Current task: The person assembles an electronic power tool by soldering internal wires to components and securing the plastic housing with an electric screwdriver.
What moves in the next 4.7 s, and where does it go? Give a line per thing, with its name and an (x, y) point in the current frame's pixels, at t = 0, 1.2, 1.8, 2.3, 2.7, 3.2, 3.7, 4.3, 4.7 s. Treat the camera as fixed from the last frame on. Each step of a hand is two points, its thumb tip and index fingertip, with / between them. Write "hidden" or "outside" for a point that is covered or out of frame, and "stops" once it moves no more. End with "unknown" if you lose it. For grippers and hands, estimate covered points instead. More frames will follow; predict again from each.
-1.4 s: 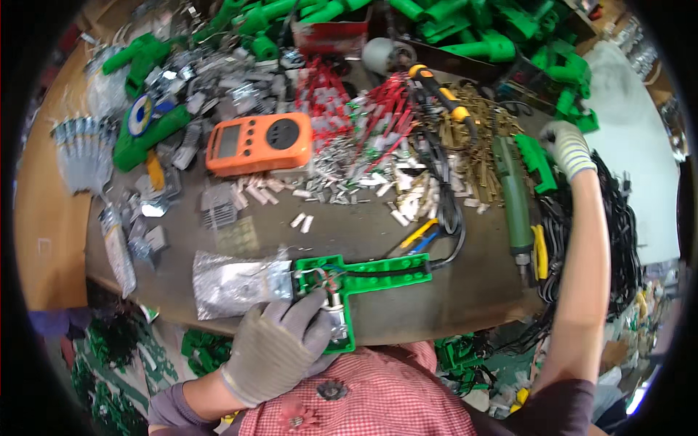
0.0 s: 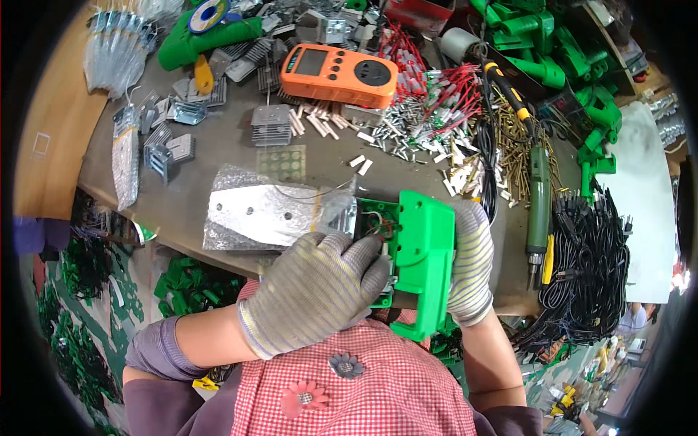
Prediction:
green tool body with wrapped heating plate: (371, 227) (344, 242) (320, 247) (351, 238) (348, 233) (347, 222) (346, 227) (353, 232) (353, 232)
green plastic housing cover: (425, 251) (380, 251) (358, 238) (377, 244) (375, 241) (366, 238) (368, 252) stops
left hand: (364, 297)/(370, 262) (329, 289)/(368, 186) (319, 314)/(339, 187) (340, 328)/(394, 221) (340, 323)/(394, 222) (435, 310)/(426, 139) (437, 298)/(470, 217) (431, 140)/(434, 133) (441, 143)/(440, 137)
right hand: (421, 246)/(435, 211) (391, 234)/(410, 196) (432, 271)/(439, 261) (431, 307)/(376, 282) (432, 302)/(402, 259) (385, 243)/(403, 213) (395, 243)/(402, 231) (457, 167)/(458, 161) (471, 229)/(482, 193)

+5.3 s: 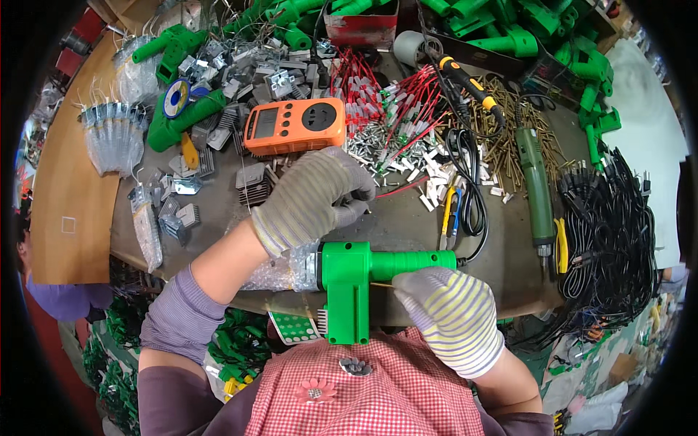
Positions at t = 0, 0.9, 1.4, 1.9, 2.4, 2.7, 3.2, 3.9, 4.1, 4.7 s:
green tool body with wrapped heating plate: (321, 267) (321, 267) (329, 294) (311, 269) stops
green plastic housing cover: (351, 277) (351, 277) (348, 296) (343, 279) stops
long brass screw: hidden (411, 246) (395, 248) (379, 249) (363, 250) stops
left hand: (360, 206)/(364, 193) (391, 253)/(387, 235) (382, 251)/(410, 236) (383, 261)/(393, 247) (377, 181)/(373, 174) (350, 222)/(346, 212) (350, 181)/(349, 176) (351, 183)/(348, 177) (339, 194)/(338, 187) (326, 351)/(325, 342)
right hand: (405, 295)/(403, 285) (434, 204)/(428, 191) (435, 289)/(436, 269) (427, 162)/(413, 143) (439, 184)/(428, 148) (424, 203)/(414, 187) (442, 236)/(429, 198) (436, 255)/(423, 220) (420, 211)/(409, 176) (428, 200)/(413, 184)

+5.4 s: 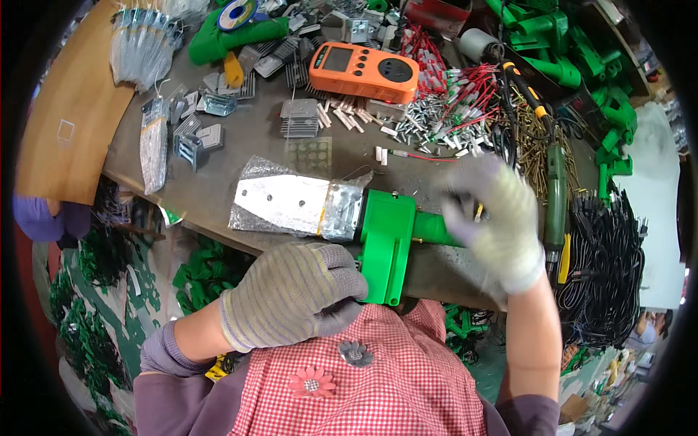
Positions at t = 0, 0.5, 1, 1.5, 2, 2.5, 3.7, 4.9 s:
green tool body with wrapped heating plate: (363, 216) (363, 216) (362, 209) (362, 213) (361, 218) (364, 217) (386, 213) (390, 232)
green plastic housing cover: (390, 233) (390, 233) (376, 295) (382, 303) (387, 309) (387, 311) (415, 220) (427, 226)
dark green electric screwdriver: (556, 202) (556, 202) (595, 211) (608, 219) (602, 225) (602, 221) (583, 353) (499, 377)
left hand: (352, 310)/(354, 298) (358, 256)/(370, 241) (448, 249)/(444, 222) (444, 253)/(435, 230) (446, 256)/(435, 234) (446, 257)/(436, 233) (404, 205)/(426, 163) (381, 229)/(437, 186)
right hand: (445, 209)/(438, 197) (455, 285)/(451, 260) (586, 241)/(594, 210) (621, 246)/(577, 163) (588, 275)/(566, 169) (597, 302)/(586, 171) (532, 422)/(562, 282) (416, 402)/(466, 301)

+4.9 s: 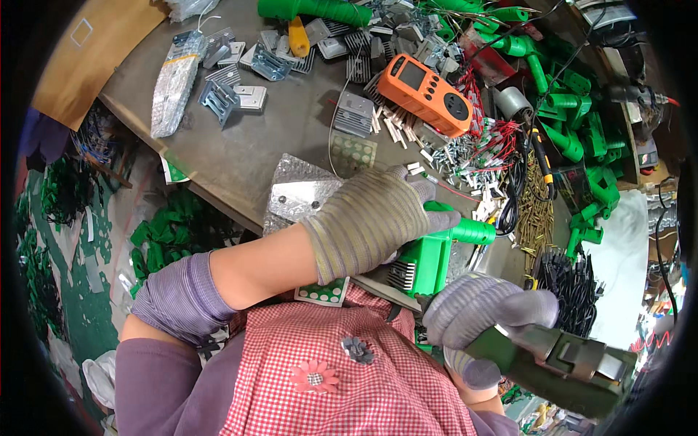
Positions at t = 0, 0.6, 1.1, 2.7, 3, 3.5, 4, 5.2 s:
green tool body with wrapped heating plate: (404, 245) (397, 276) (402, 282) (390, 253) (391, 257) (391, 261) (387, 261) (383, 257)
green plastic housing cover: (434, 246) (426, 274) (423, 280) (412, 271) (414, 273) (414, 274) (411, 273) (406, 273)
dark green electric screwdriver: (534, 360) (590, 349) (574, 251) (504, 300) (503, 299) (493, 303) (491, 305) (510, 278)
left hand: (392, 240)/(454, 216) (395, 262)/(449, 249) (402, 270)/(444, 262) (368, 279)/(397, 213) (370, 283)/(397, 217) (368, 287)/(402, 216) (367, 287)/(406, 213) (358, 281)/(371, 221)
right hand: (479, 385)/(506, 312) (550, 340)/(561, 238) (546, 307)/(538, 201) (555, 299)/(544, 282) (557, 296)/(543, 280) (547, 301)/(534, 293) (545, 303)/(534, 300) (557, 277)/(553, 263)

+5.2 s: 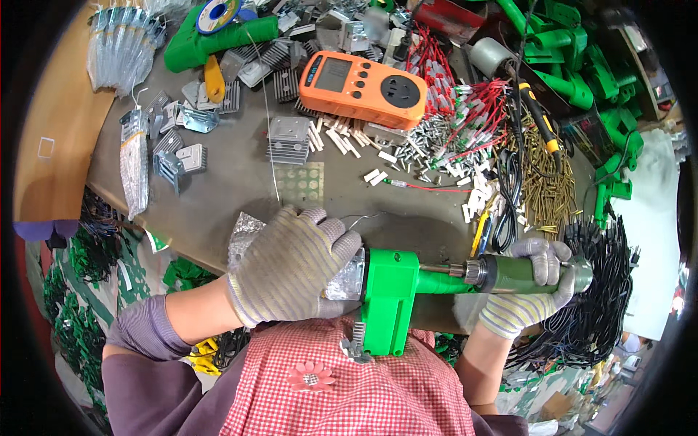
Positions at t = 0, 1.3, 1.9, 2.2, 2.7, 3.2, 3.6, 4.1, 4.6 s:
green tool body with wrapped heating plate: (365, 276) (362, 264) (400, 302) (359, 269) (299, 278) (175, 325) (142, 257) hidden hidden
green plastic housing cover: (393, 289) (389, 280) (419, 314) (384, 283) (331, 295) (180, 325) (142, 256) hidden hidden
dark green electric screwdriver: (521, 274) (516, 256) (570, 233) (567, 235) (560, 238) (553, 242) stops
bubble-wrapped heating plate with white leads: (135, 163) (135, 163) (135, 163) (135, 163) (135, 163) (135, 163) (135, 163) (135, 163) (140, 123)
bundled black power cord: (507, 198) (507, 198) (507, 198) (507, 198) (546, 266) (103, 263) (107, 238) hidden hidden
left hand: (343, 304)/(346, 240) (292, 291)/(322, 224) (335, 303)/(356, 237) (294, 293)/(306, 225) (243, 296)/(243, 235) (115, 307)/(110, 290) (82, 249)/(91, 251) (158, 258)/(148, 253) (152, 140)/(132, 124)
right hand: (577, 271)/(570, 255) (558, 244)/(548, 226) (559, 231)/(587, 211) (521, 192)/(542, 176) (581, 220)/(599, 182) (210, 310)/(196, 244) (355, 275)/(349, 229) (410, 276)/(395, 252) (447, 224)/(443, 199)

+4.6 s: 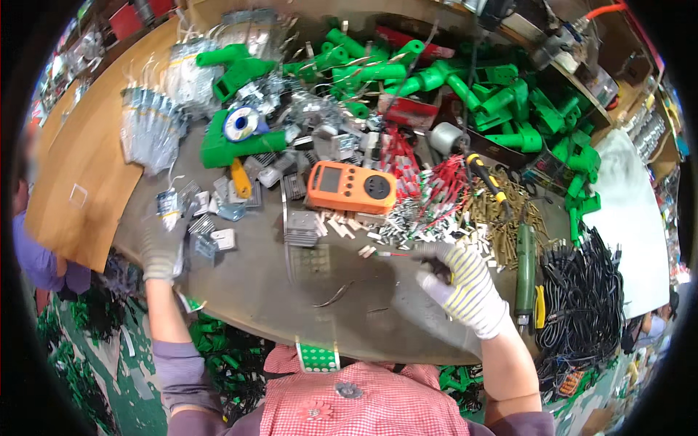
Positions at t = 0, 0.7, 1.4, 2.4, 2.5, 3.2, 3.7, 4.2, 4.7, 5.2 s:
bubble-wrapped heating plate with white leads: (168, 209) (325, 334) (312, 323) (309, 322) (309, 322) (324, 324) (315, 322) (318, 322) (345, 323) (345, 323)
green plastic housing half: hidden hidden hidden hidden hidden hidden (497, 96) (489, 75) (549, 152) (448, 313)
green plastic housing half: hidden hidden hidden hidden hidden hidden (501, 102) (494, 80) (555, 155) (464, 315)
small black gasket ring: hidden hidden (521, 173) (423, 318) (418, 313) (399, 320) (417, 323) stops
left hand: (174, 225)/(155, 208) (323, 352)/(346, 313) (370, 340)/(388, 314) (390, 322)/(388, 311) (389, 323)/(386, 312) (371, 350)/(384, 292) (384, 351)/(393, 291) (391, 350)/(399, 299) (400, 341)/(407, 286) (412, 387)/(406, 299)
right hand: (418, 276)/(412, 259) (509, 167)/(507, 170) (520, 175)/(521, 168) (410, 348)/(414, 323) (414, 336)/(426, 311) (390, 330)/(391, 315) (460, 263)/(467, 266) (484, 108)/(480, 100) (561, 165)/(583, 140) (417, 390)/(440, 287)

